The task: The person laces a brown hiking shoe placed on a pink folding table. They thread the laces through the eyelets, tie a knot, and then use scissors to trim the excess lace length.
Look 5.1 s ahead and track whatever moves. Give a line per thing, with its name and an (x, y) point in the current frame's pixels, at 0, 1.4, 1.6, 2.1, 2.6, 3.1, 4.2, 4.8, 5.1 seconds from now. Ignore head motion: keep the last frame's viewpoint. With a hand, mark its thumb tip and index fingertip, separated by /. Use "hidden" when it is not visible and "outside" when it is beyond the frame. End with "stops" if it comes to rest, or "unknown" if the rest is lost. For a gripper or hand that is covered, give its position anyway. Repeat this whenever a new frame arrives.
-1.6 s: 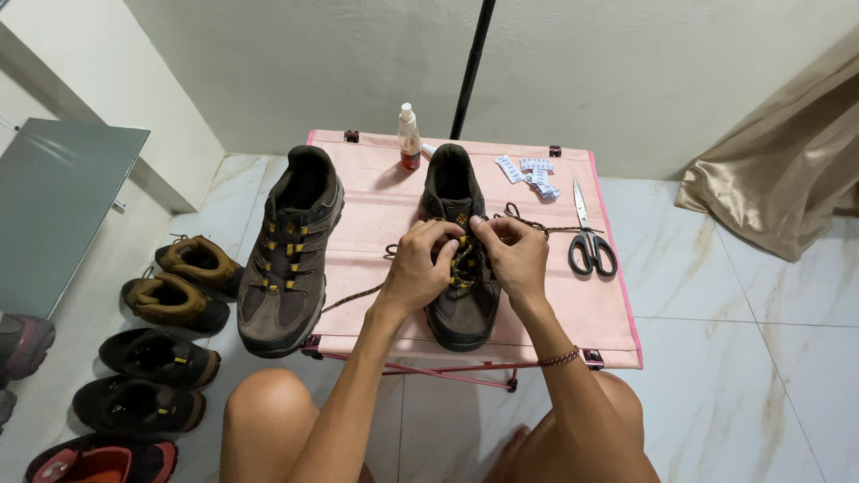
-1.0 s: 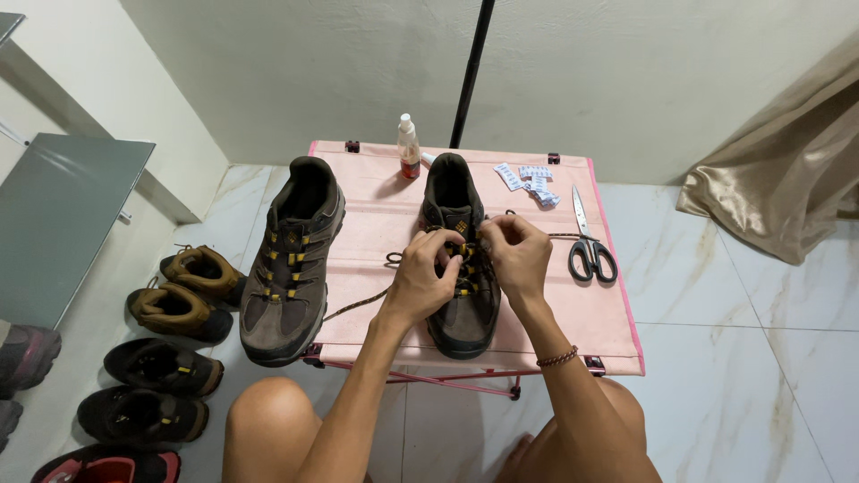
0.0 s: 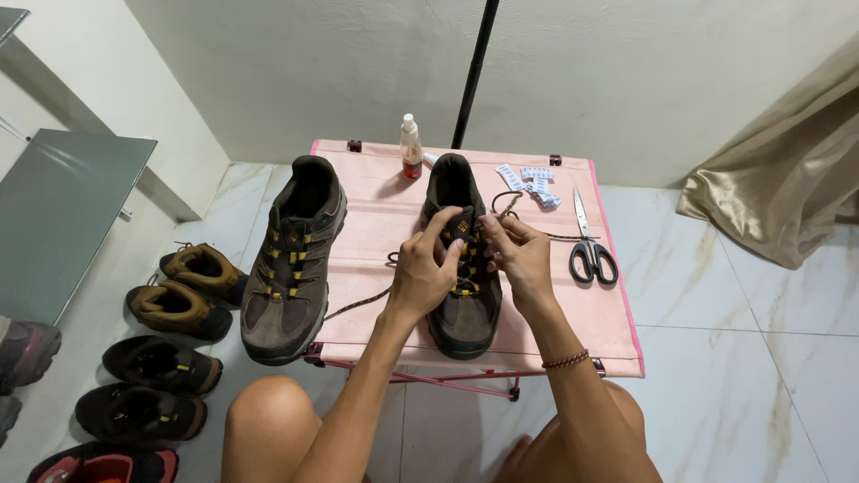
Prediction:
brown patterned shoelace: (471, 246) (461, 250) (459, 250) (459, 248) (455, 257) (445, 259) (475, 244) stops
left hand: (460, 251)/(466, 219) (453, 227)/(443, 233) (440, 230)/(436, 236) (431, 216)/(415, 217) (452, 241)/(439, 236) (374, 201)/(350, 203) (466, 235)/(469, 233) (455, 243)/(461, 243) (459, 242)/(463, 240)
right hand: (487, 224)/(485, 228) (471, 242)/(489, 227) (483, 241)/(489, 226) (498, 231)/(510, 224) (437, 276)/(448, 228) (451, 278)/(458, 289) (481, 231)/(475, 225) stops

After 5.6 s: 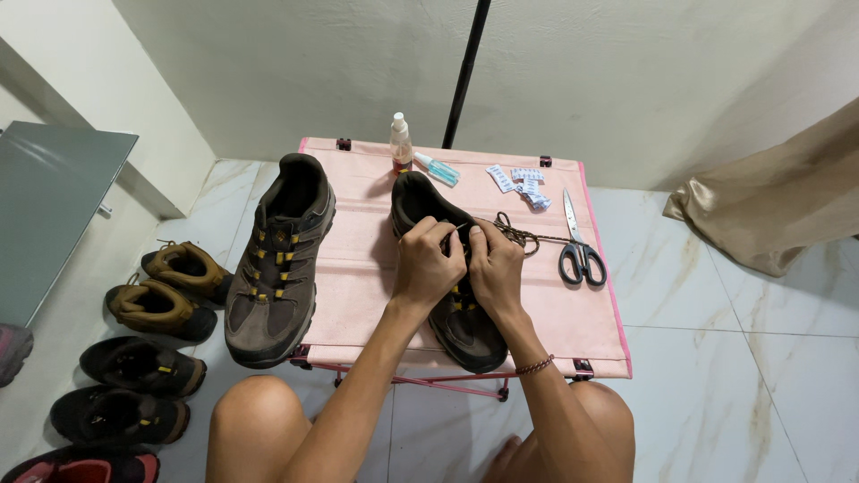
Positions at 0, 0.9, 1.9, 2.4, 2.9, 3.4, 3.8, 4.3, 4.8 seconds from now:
brown patterned shoelace: (466, 244) (476, 237) (460, 248) (459, 250) (485, 237) (489, 237) (481, 243) (478, 243) (495, 239)
left hand: (452, 238)/(456, 237) (452, 244)/(453, 236) (430, 243)/(420, 213) (443, 251)/(435, 211) (431, 258)/(424, 223) (438, 238)/(435, 235) (432, 231)/(432, 233) (444, 229)/(450, 228) (441, 224)/(445, 223)
right hand: (478, 235)/(466, 226) (520, 208)/(514, 207) (466, 224)/(465, 247) (457, 225)/(458, 228) (570, 197)/(561, 202) (497, 246)/(494, 284) (477, 262)/(484, 281) (501, 239)/(512, 232) (624, 219)/(626, 216)

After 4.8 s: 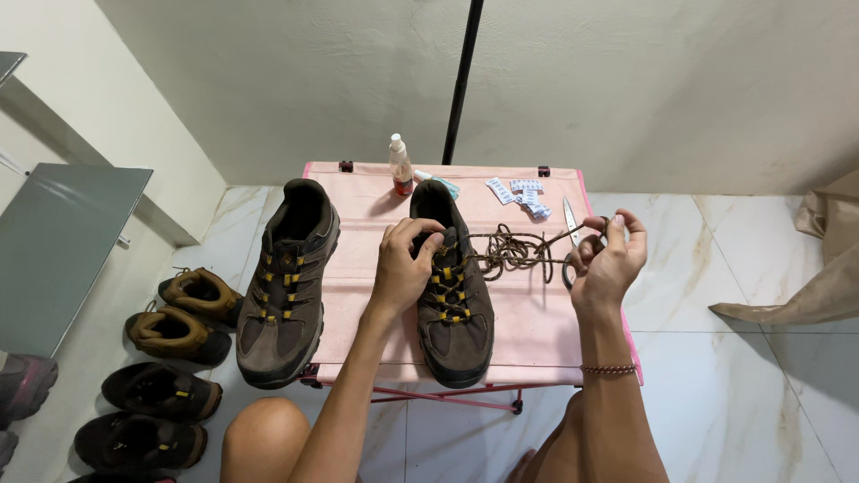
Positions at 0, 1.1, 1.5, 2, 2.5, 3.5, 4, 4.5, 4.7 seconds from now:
brown patterned shoelace: (497, 251) (461, 258) (447, 254) (464, 263) (448, 260) (438, 261) (435, 259) (432, 264) (434, 256)
left hand: (441, 240)/(445, 238) (444, 246)/(426, 230) (347, 219)/(344, 216) (459, 249)/(449, 233) (422, 246)/(405, 246) (414, 257)/(426, 258) (419, 253)/(425, 249) (416, 242)/(421, 246) (341, 221)/(347, 222)
right hand: (622, 224)/(625, 222) (489, 292)/(497, 213) (544, 268)/(522, 247) (457, 274)/(454, 261) (468, 251)/(464, 240) (437, 262)/(437, 258) (442, 259)/(440, 255) (439, 258)/(435, 249) (449, 264)/(443, 247)

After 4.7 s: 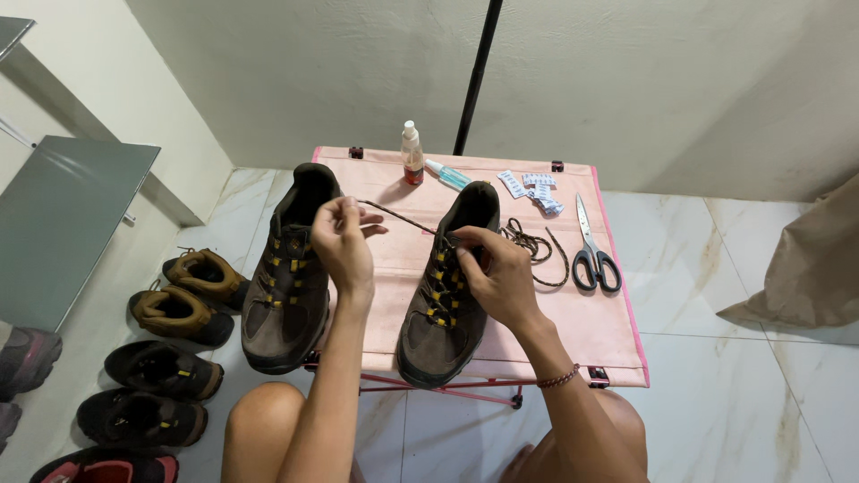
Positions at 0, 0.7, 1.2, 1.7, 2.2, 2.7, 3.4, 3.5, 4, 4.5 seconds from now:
brown patterned shoelace: (443, 248) (446, 249) (452, 257) (450, 258) (449, 251) (453, 257) stops
left hand: (351, 208)/(356, 210) (373, 207)/(380, 214) (452, 238)/(437, 259) (430, 233)/(435, 242) (396, 218)/(398, 238) (430, 236)/(433, 241) (428, 236)/(432, 246) (432, 238)/(434, 247) (427, 238)/(430, 248) (435, 240)/(436, 244)
right hand: (459, 257)/(454, 240) (478, 241)/(470, 240) (480, 238)/(470, 240) (485, 240)/(469, 242) (483, 239)/(471, 241) (462, 241)/(462, 245) (463, 229)/(461, 232) (458, 228)/(457, 232) (460, 221)/(459, 211) (472, 238)/(473, 239)

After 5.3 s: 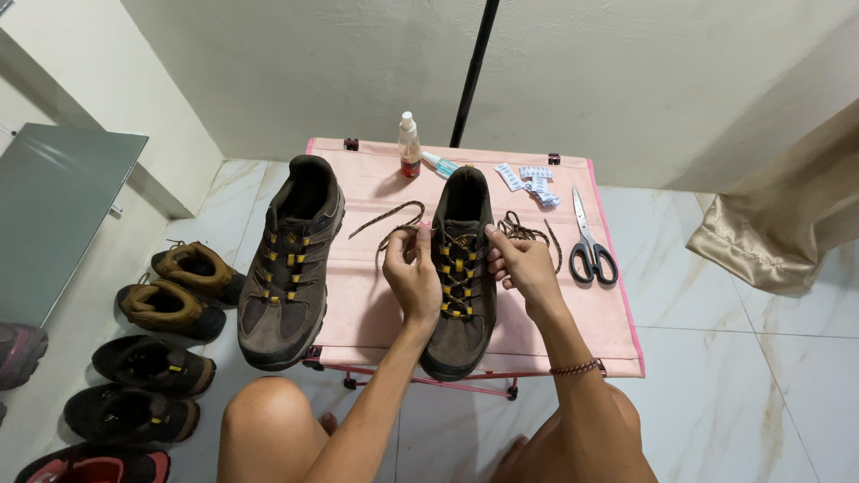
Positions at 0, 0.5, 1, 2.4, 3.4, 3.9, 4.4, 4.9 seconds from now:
left hand: (421, 233)/(427, 241) (424, 234)/(427, 243) (431, 232)/(432, 243) (411, 238)/(412, 241) (411, 239)/(411, 245) (432, 287)/(430, 285) (442, 306)/(440, 307) (441, 300)/(436, 295)
right hand: (488, 238)/(488, 265) (483, 241)/(483, 257) (480, 235)/(483, 246) (511, 224)/(512, 226) (458, 235)/(458, 228) (477, 276)/(482, 275) (462, 311)/(466, 309) (470, 299)/(473, 289)

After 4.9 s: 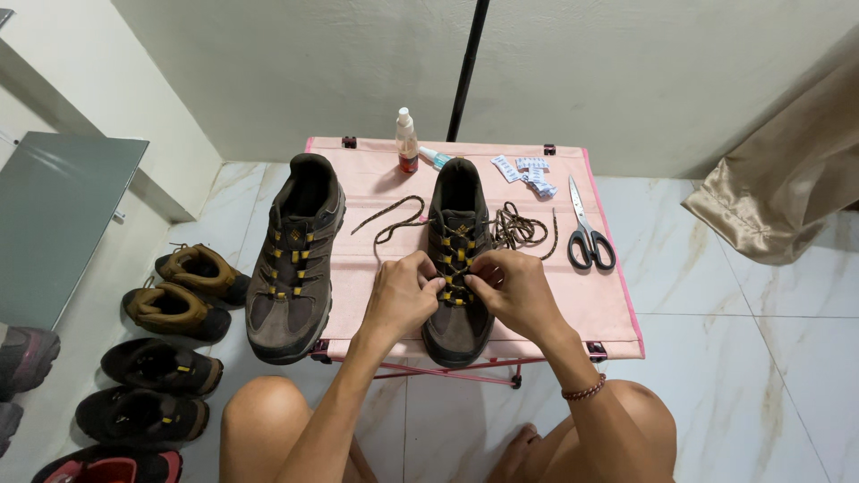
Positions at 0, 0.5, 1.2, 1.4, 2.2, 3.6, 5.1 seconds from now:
left hand: (442, 290)/(437, 286) (440, 297)/(442, 294) (442, 299)/(441, 287) (443, 300)/(442, 286) (431, 235)/(428, 204) (454, 228)/(462, 222) (432, 220)/(432, 219)
right hand: (469, 288)/(472, 278) (467, 285)/(474, 285) (474, 269)/(474, 249) (470, 259)/(467, 246) (482, 223)/(487, 233) (502, 223)/(491, 234) (526, 222)/(509, 236)

